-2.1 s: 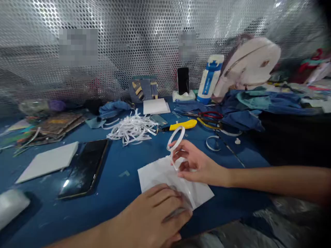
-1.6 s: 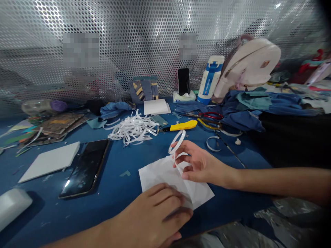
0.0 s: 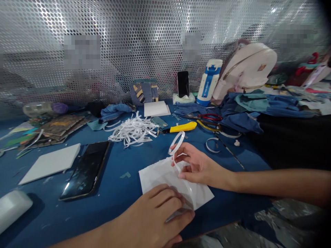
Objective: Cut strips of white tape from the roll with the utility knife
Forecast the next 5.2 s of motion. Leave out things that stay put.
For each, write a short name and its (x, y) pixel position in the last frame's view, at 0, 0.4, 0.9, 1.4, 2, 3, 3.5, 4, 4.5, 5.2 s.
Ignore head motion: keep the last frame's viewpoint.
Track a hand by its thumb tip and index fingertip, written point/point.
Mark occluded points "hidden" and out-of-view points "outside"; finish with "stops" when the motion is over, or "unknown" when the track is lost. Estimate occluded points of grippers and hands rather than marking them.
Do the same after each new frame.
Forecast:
thin roll of white tape: (177, 143) (177, 143) (176, 146) (176, 146) (176, 146) (175, 144) (171, 141) (162, 142) stops
left hand: (182, 239)/(194, 214) (183, 237)/(193, 217) (182, 239)/(193, 217) (183, 238)/(192, 217) (183, 238)/(193, 217) (186, 247)/(197, 213) (185, 244)/(196, 213) (186, 247)/(197, 217) outside/(201, 218) outside/(201, 218)
right hand: (179, 180)/(173, 152) (181, 183)/(175, 152) (179, 183)/(174, 155) (181, 186)/(174, 156) (182, 187)/(173, 156) (178, 179)/(171, 153) (175, 159)/(173, 152) (164, 154)/(168, 156) (167, 155)/(167, 156) (166, 156)/(166, 157)

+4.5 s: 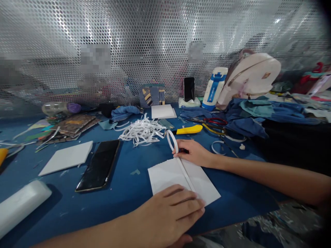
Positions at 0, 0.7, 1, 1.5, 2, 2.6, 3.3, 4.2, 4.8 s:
thin roll of white tape: (172, 143) (171, 144) (171, 144) (171, 142) (163, 149) stops
left hand: (198, 242)/(209, 213) (197, 244)/(208, 213) outside/(209, 220) (176, 192)/(185, 171) unknown
right hand: (174, 155)/(174, 155) (174, 155)/(173, 157) (174, 156)/(174, 157) (174, 155)/(175, 153) (108, 198)/(99, 182) (99, 168)/(94, 150) (81, 181)/(85, 137) (76, 162)/(82, 136) (150, 159)/(156, 156)

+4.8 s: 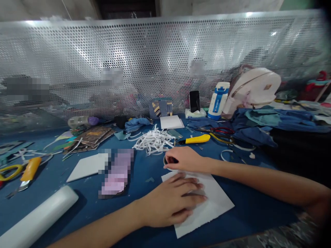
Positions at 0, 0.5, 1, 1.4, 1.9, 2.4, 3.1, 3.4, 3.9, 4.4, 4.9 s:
left hand: (194, 215)/(210, 202) (191, 212)/(211, 202) (192, 212)/(208, 203) (192, 212)/(208, 202) (191, 213)/(206, 202) (173, 196)/(185, 185) (116, 150)/(120, 159) (119, 152)/(124, 155) (115, 151)/(120, 157) (118, 153)/(124, 149) (116, 152)/(122, 153)
right hand: (164, 166)/(169, 164) (155, 176)/(151, 175) (131, 184)/(124, 186) (132, 185)/(124, 185) (154, 174)/(147, 175) (189, 165)/(181, 164) (190, 162)/(182, 163) stops

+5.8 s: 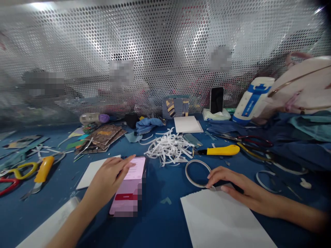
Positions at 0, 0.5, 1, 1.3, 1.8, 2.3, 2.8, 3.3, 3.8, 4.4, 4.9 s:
left hand: (130, 164)/(135, 156) (127, 162)/(133, 156) (121, 158)/(127, 156) (126, 162)/(132, 162) (127, 163)/(132, 153) (126, 160)/(131, 158) (126, 161)/(132, 155) (131, 173)/(142, 171) (131, 174)/(143, 169) (122, 170)/(135, 163) outside/(218, 241)

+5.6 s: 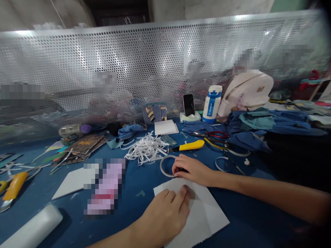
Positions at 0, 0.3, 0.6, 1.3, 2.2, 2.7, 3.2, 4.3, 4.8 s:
thin roll of white tape: (170, 166) (169, 167) (173, 162) (175, 161) (178, 160) (179, 160) (181, 156) (182, 156) (184, 156)
left hand: (186, 207)/(189, 194) (185, 206)/(186, 190) (184, 206)/(187, 190) (183, 205)/(187, 190) (183, 204)/(187, 191) (179, 204)/(188, 191) (176, 203)/(186, 192) stops
right hand: (175, 174)/(176, 176) (175, 177)/(176, 176) (176, 175)/(176, 176) (181, 172)/(181, 175) (183, 172)/(181, 174) (184, 173)/(181, 174) (184, 169)/(182, 170) (185, 171)/(183, 172) (187, 174)/(184, 175)

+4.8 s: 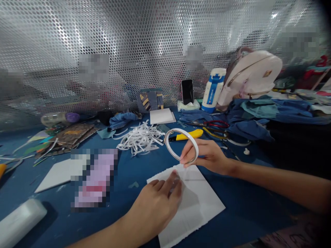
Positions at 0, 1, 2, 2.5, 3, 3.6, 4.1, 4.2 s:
thin roll of white tape: (182, 146) (186, 146) (176, 135) (171, 140) (172, 139) stops
left hand: (171, 194)/(180, 183) (173, 196)/(181, 186) (180, 200)/(185, 188) (185, 209)/(188, 195) (185, 208)/(190, 196) stops
right hand: (185, 166)/(181, 167) (189, 169)/(187, 170) (177, 148)/(177, 147) (171, 152)/(173, 152) (173, 151)/(175, 153) (174, 147)/(173, 148) (172, 149)/(173, 152) (173, 148)/(171, 151)

